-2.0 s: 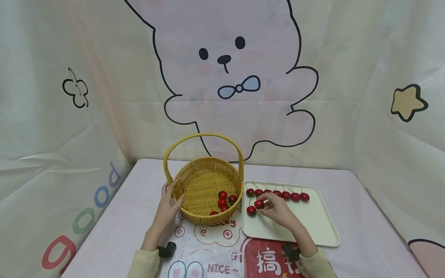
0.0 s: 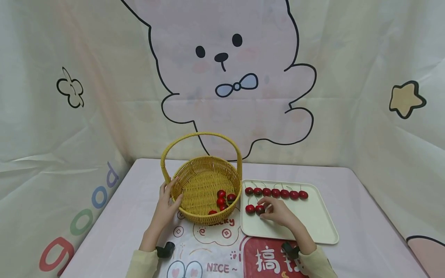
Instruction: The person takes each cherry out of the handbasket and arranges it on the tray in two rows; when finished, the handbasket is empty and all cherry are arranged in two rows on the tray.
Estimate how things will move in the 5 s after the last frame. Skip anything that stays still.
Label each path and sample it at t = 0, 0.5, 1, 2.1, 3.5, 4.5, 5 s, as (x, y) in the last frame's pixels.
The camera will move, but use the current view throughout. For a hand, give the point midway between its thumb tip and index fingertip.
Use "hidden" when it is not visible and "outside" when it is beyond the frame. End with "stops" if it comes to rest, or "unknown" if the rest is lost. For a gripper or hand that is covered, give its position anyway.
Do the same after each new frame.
right hand: (263, 212) (264, 212) (265, 210) (252, 202) (214, 206) (212, 214) (208, 211)

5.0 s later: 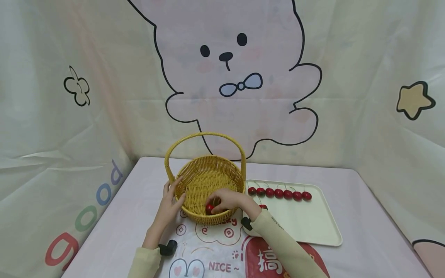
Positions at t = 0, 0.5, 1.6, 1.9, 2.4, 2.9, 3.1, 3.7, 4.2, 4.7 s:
red cherry: (209, 208) (209, 201) (209, 197) (212, 194) (222, 192) (232, 193) (236, 194) (253, 197) (265, 200) (272, 204)
right hand: (210, 210) (210, 203) (209, 199) (214, 197) (223, 193) (231, 196) (235, 198) (253, 200) (266, 203) (273, 206)

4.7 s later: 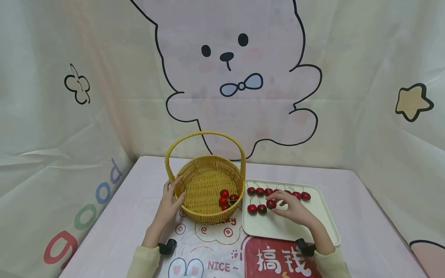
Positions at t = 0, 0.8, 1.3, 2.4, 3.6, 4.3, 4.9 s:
right hand: (273, 206) (276, 211) (276, 212) (274, 211) (268, 201) (244, 197) (228, 198)

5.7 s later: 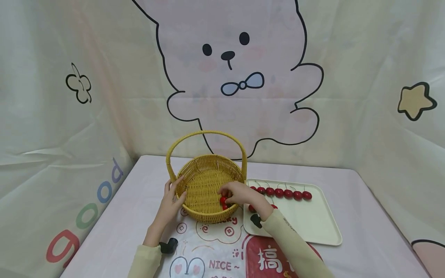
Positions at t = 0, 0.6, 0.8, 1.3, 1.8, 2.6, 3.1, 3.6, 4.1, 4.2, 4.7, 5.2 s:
red cherry: (223, 201) (221, 201) (220, 200) (217, 196) (218, 190) (224, 186) (230, 184) (235, 184) (246, 188) (249, 188) (260, 192) (270, 194)
right hand: (224, 199) (222, 201) (221, 201) (220, 197) (220, 192) (227, 188) (233, 186) (237, 187) (244, 191) (247, 191) (259, 194) (269, 196)

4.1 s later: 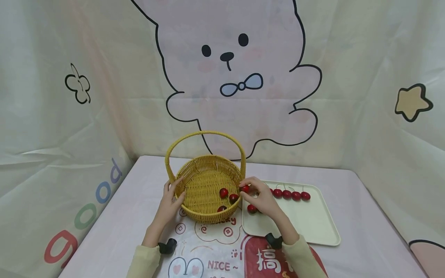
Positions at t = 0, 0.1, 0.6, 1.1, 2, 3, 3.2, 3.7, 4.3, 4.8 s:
red cherry: (245, 188) (248, 188) (259, 192) (268, 194) (281, 204) (282, 210) stops
right hand: (243, 191) (246, 191) (257, 195) (268, 196) (284, 207) (285, 212) (285, 212) unknown

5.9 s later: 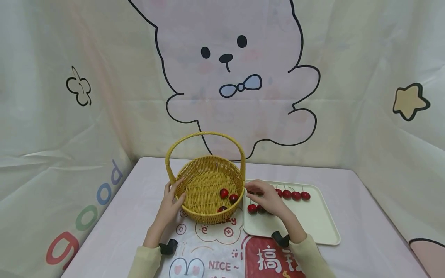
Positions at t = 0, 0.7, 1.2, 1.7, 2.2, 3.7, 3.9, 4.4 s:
red cherry: (224, 194) (224, 194) (224, 194) (223, 194) (222, 195) (221, 184) (222, 183) (224, 183)
right hand: (249, 192) (232, 190) (227, 190) (225, 193) (222, 196) (222, 186) stops

